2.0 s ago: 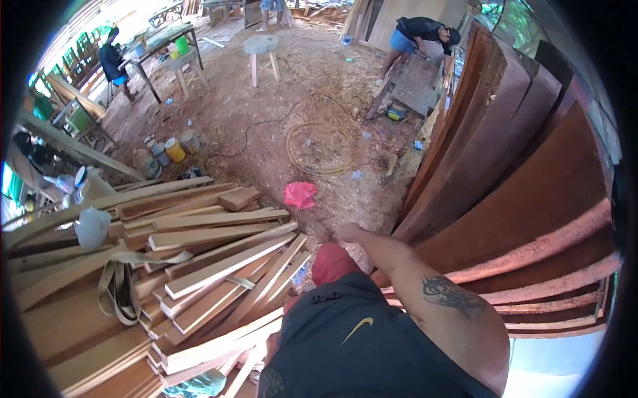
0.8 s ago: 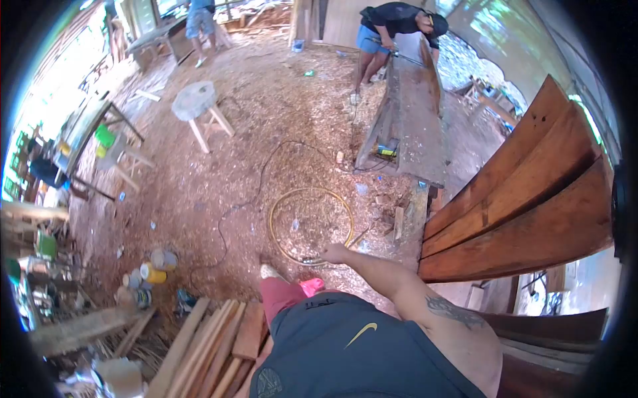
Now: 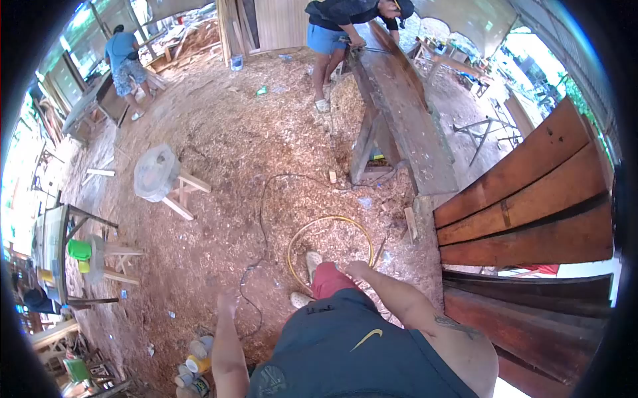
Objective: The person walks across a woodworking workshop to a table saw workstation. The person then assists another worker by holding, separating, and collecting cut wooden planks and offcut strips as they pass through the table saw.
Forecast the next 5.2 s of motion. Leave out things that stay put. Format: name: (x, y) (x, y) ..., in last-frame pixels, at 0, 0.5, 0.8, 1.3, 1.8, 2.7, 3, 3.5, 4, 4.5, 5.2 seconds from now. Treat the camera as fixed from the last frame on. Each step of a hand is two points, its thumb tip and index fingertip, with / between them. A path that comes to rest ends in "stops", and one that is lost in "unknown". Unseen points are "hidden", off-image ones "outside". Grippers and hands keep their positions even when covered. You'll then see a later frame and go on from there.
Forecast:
left hand: (228, 288)/(233, 290) (244, 295)/(246, 296) (238, 277)/(241, 280) (244, 266)/(246, 272) (246, 271)/(247, 277) (251, 272)/(251, 275) (252, 270)/(253, 272) (253, 273)/(251, 275) (250, 277)/(250, 276) (250, 280)/(250, 277) (252, 268)/(253, 272)
right hand: (349, 276)/(351, 273) (353, 232)/(354, 233) (335, 228)/(334, 228) (351, 236)/(352, 238) (349, 237)/(347, 237) (353, 239)/(352, 240) (352, 236)/(351, 236) (353, 237)/(351, 236) (350, 235)/(348, 235) stops

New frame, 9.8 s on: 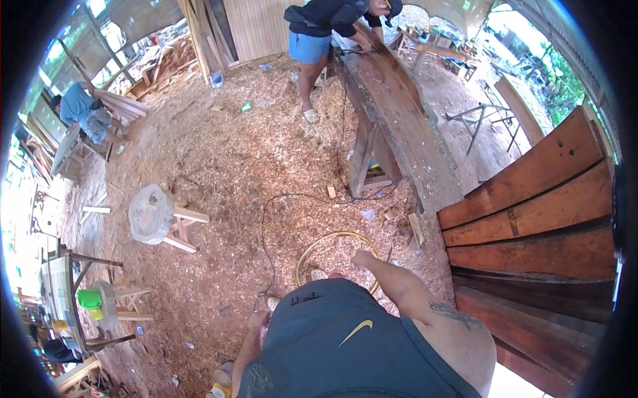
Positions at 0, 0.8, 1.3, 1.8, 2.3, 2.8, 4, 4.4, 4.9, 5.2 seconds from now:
left hand: (269, 313)/(271, 317) (269, 314)/(270, 318) (272, 318)/(271, 319) (270, 314)/(271, 318) (269, 312)/(271, 318) (269, 315)/(268, 316) (244, 368)/(247, 370) (238, 381)/(244, 382) (194, 363)/(201, 365) (151, 344)/(159, 347)
right hand: (354, 267)/(359, 266) (358, 269)/(356, 267) (357, 267)/(355, 264) (354, 266)/(355, 266) (354, 263)/(355, 264) (356, 266)/(357, 263) (269, 285)/(272, 285) (227, 299)/(232, 298) (191, 278)/(195, 278) (154, 261)/(157, 260)

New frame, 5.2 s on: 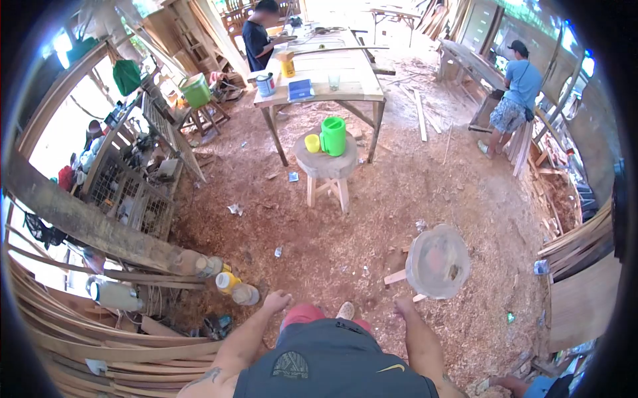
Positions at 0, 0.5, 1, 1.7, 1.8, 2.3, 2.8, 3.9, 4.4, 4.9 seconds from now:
left hand: (290, 297)/(285, 299) (286, 281)/(283, 287) (307, 177)/(304, 180) (405, 177)/(403, 181) (413, 171)/(411, 175) (433, 137)/(431, 140) (425, 97)/(421, 104) (420, 74)/(416, 77) (416, 53)/(414, 56) (393, 46)/(391, 48)
right hand: (393, 302)/(393, 303) (386, 281)/(386, 284) (386, 241)/(386, 242) (439, 198)/(438, 200) (447, 190)/(446, 191) (449, 166)/(448, 169) (457, 134)/(456, 136) (452, 97)/(452, 98) (438, 85)/(439, 88) (433, 66)/(433, 68)

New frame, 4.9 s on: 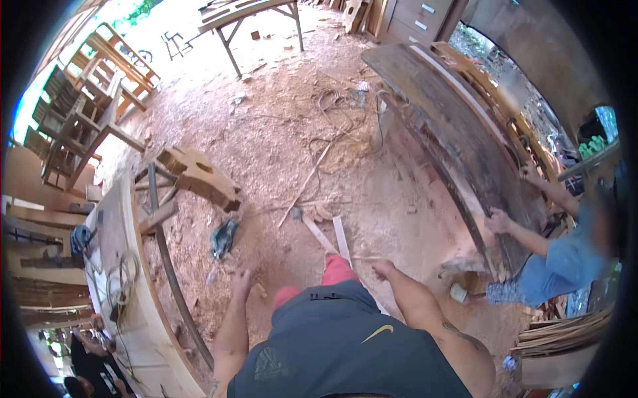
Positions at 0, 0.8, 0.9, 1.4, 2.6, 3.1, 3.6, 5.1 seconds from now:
long pale wooden plank: (471, 99) (471, 99) (471, 99) (471, 99) outside outside outside outside
left hand: (250, 273)/(249, 275) (243, 79)/(240, 84) (261, 46)/(260, 49) (298, 28)/(295, 31) outside outside (334, 1)/(342, 3) (370, 29)/(369, 32)
right hand: (373, 268)/(373, 271) (332, 65)/(332, 67) (341, 53)/(341, 55) (391, 32)/(390, 41) (359, 5)/(361, 9) (351, 6)/(352, 10) (351, 9)/(352, 12) (358, 48)/(356, 51)

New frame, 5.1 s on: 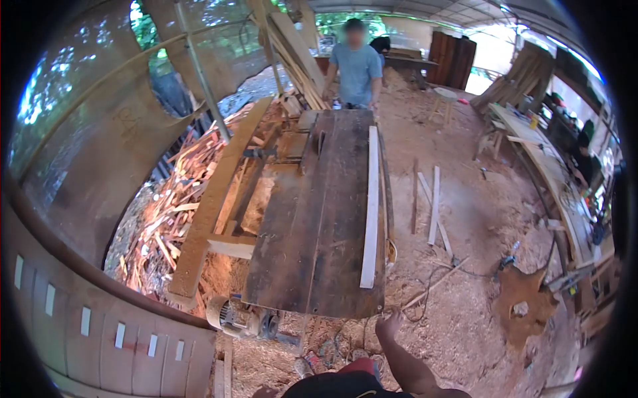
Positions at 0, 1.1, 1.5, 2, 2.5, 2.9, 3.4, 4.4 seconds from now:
left hand: (276, 382)/(276, 383) (261, 361)/(258, 367) (256, 361)/(253, 366) (262, 361)/(258, 365) (260, 369)/(256, 371) stops
right hand: (381, 318)/(392, 309) (360, 370)/(361, 367) (359, 378)/(360, 377) (354, 374)/(354, 371) (352, 375)/(353, 375) (349, 374)/(349, 373) (352, 377)/(352, 372) (353, 378)/(352, 377)

